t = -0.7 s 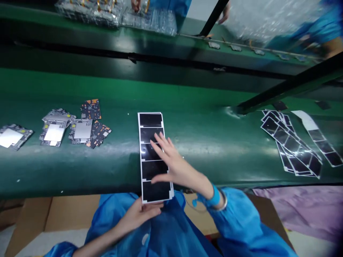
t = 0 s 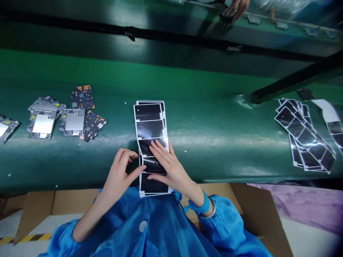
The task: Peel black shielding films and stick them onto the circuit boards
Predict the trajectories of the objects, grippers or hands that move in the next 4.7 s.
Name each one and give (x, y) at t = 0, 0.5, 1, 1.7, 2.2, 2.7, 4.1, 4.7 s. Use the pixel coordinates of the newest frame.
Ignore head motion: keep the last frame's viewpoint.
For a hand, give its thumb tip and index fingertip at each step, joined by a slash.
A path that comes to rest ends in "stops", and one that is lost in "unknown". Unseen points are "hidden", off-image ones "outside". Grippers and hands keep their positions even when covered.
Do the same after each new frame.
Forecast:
circuit board with orange pads: (93, 126) (93, 126) (93, 126) (93, 126) (114, 126) (109, 127) (147, 149) (155, 138)
black shielding film: (150, 148) (150, 147) (167, 142) (159, 138) (172, 135) (175, 134) (157, 163) (157, 153)
left hand: (141, 162)/(138, 158) (146, 163)/(147, 166) (139, 160)/(138, 155) (119, 144)/(116, 131) (111, 127)/(106, 119) (98, 134)/(107, 124) (140, 187)/(144, 139) (136, 170)/(153, 157)
right hand: (146, 176)/(151, 145) (153, 162)/(146, 159) (179, 139)/(177, 140) (170, 144)/(173, 146) (180, 143)/(184, 143) (182, 140)/(188, 139) (173, 164)/(182, 167) (172, 157)/(177, 163)

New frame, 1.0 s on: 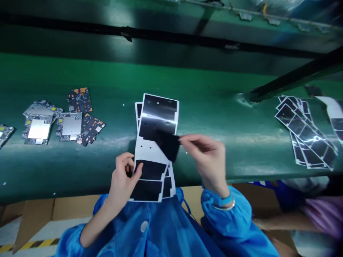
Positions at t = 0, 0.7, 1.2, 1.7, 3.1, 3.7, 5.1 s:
stack of white sheets with black films: (154, 148) (151, 156) stops
circuit board with orange pads: (92, 128) (92, 128) (113, 129) (107, 130) (146, 159) (154, 145) (216, 74)
black shielding film: (167, 145) (159, 140) (173, 137) (175, 136) (159, 168) (157, 160) (216, 74)
black shielding film: (156, 128) (156, 128) (156, 128) (156, 128) hidden hidden (154, 138)
left hand: (139, 164)/(137, 158) (118, 148)/(114, 134) (110, 130)/(104, 122) (96, 138)/(105, 127) (140, 196)/(143, 148) (135, 177)/(153, 164) (153, 155)/(155, 159)
right hand: (180, 141)/(177, 143) (170, 146)/(173, 148) (181, 145)/(185, 145) (182, 142)/(188, 140) (174, 170)/(184, 173) (173, 162)/(179, 168) (158, 150)/(153, 155)

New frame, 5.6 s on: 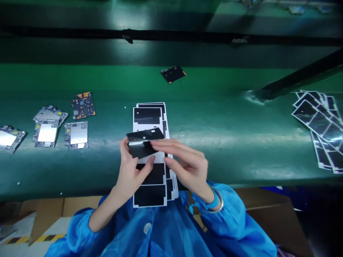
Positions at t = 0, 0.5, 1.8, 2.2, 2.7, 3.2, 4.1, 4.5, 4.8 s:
stack of white sheets with black films: (151, 158) (146, 129) (146, 129) (146, 129) (146, 129) (150, 150) (150, 163) (148, 158) (146, 158)
circuit board with orange pads: (83, 106) (83, 101) (126, 161) hidden (145, 150) (165, 82) stops
black shielding film: (145, 142) (161, 136) (145, 173) (151, 173) (147, 163) (165, 82) stops
black shielding film: (147, 115) (147, 115) (147, 115) (147, 115) (147, 115) (147, 115) (150, 132) (173, 118) (141, 131)
left hand: (148, 155)/(150, 149) (110, 118)/(101, 104) (136, 193)/(106, 137) (139, 194)/(113, 137) (138, 178)/(142, 163) (141, 107)/(133, 99) (149, 147)/(153, 151) (140, 140)/(134, 132) (147, 152)/(148, 138)
right hand: (167, 152)/(161, 145) (173, 142)/(176, 144) (167, 166)/(177, 172) (175, 167)/(180, 170) (171, 160)/(175, 165) (148, 153)/(149, 124) (160, 147)/(154, 147) (186, 120)/(182, 123) (162, 141)/(156, 133)

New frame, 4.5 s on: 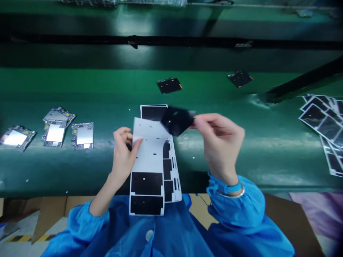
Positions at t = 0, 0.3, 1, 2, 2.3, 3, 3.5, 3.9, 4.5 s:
stack of white sheets with black films: (151, 160) (150, 159) (150, 159) (150, 159) (150, 159) (150, 159) (150, 159) (150, 159) (154, 151)
circuit board with silver shield: (83, 135) (83, 135) (107, 141) (133, 165) hidden (141, 160) (150, 154) (152, 148) (173, 92)
black shielding film: (177, 121) (146, 132) (162, 139) (143, 176) (152, 171) (154, 171) (157, 169) (154, 162) (173, 92)
left hand: (144, 142)/(138, 133) (151, 153)/(152, 139) (110, 153)/(107, 146) (155, 192)/(132, 151) (154, 196)/(119, 137) (154, 196)/(128, 139) (154, 194)/(129, 143) (152, 186)/(151, 177) (135, 141)/(133, 132)
right hand: (190, 123)/(187, 126) (167, 143)/(160, 135) (176, 144)/(178, 145) (170, 166)/(178, 173) (177, 167)/(183, 174) (179, 167)/(188, 175) (180, 168)/(191, 174) (178, 162)/(180, 168) (155, 145)/(154, 122)

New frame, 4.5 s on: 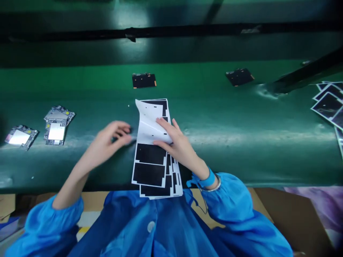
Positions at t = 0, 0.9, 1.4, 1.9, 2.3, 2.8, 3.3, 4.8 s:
stack of white sheets with black films: (153, 146) (151, 144) (150, 142) (155, 135) (154, 140) stops
circuit board with silver shield: (55, 132) (55, 132) (55, 132) (55, 132) (55, 132) (73, 137) (141, 147) (146, 153)
black shielding film: (151, 154) (151, 150) (150, 149) (136, 153) (144, 156) (165, 138) (158, 164) (162, 168)
left hand: (134, 137)/(132, 128) (149, 165)/(149, 171) (150, 165)/(150, 168) (146, 165)/(144, 153) (121, 153)/(122, 146) (85, 141)/(70, 123) (145, 184)/(137, 144) (148, 191)/(128, 148)
right hand: (154, 140)/(153, 117) (153, 159)/(150, 165) (153, 160)/(148, 163) (152, 171)/(142, 162) (157, 151)/(160, 156) (176, 148)/(180, 148) (171, 163)/(179, 167) (179, 169)/(185, 179)

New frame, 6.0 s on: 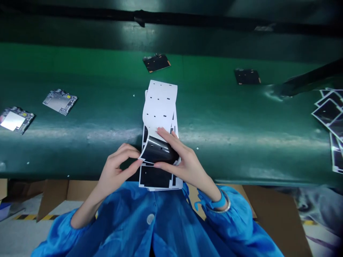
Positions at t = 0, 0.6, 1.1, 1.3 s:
black shielding film: (159, 151) (159, 148) (182, 141) (197, 132)
left hand: (140, 160)/(142, 164) (152, 160)/(153, 163) (137, 162)/(135, 171) (141, 165)/(136, 152)
right hand: (153, 164)/(157, 128) (161, 161)/(155, 164) (200, 137)/(199, 141) (201, 141)/(202, 142)

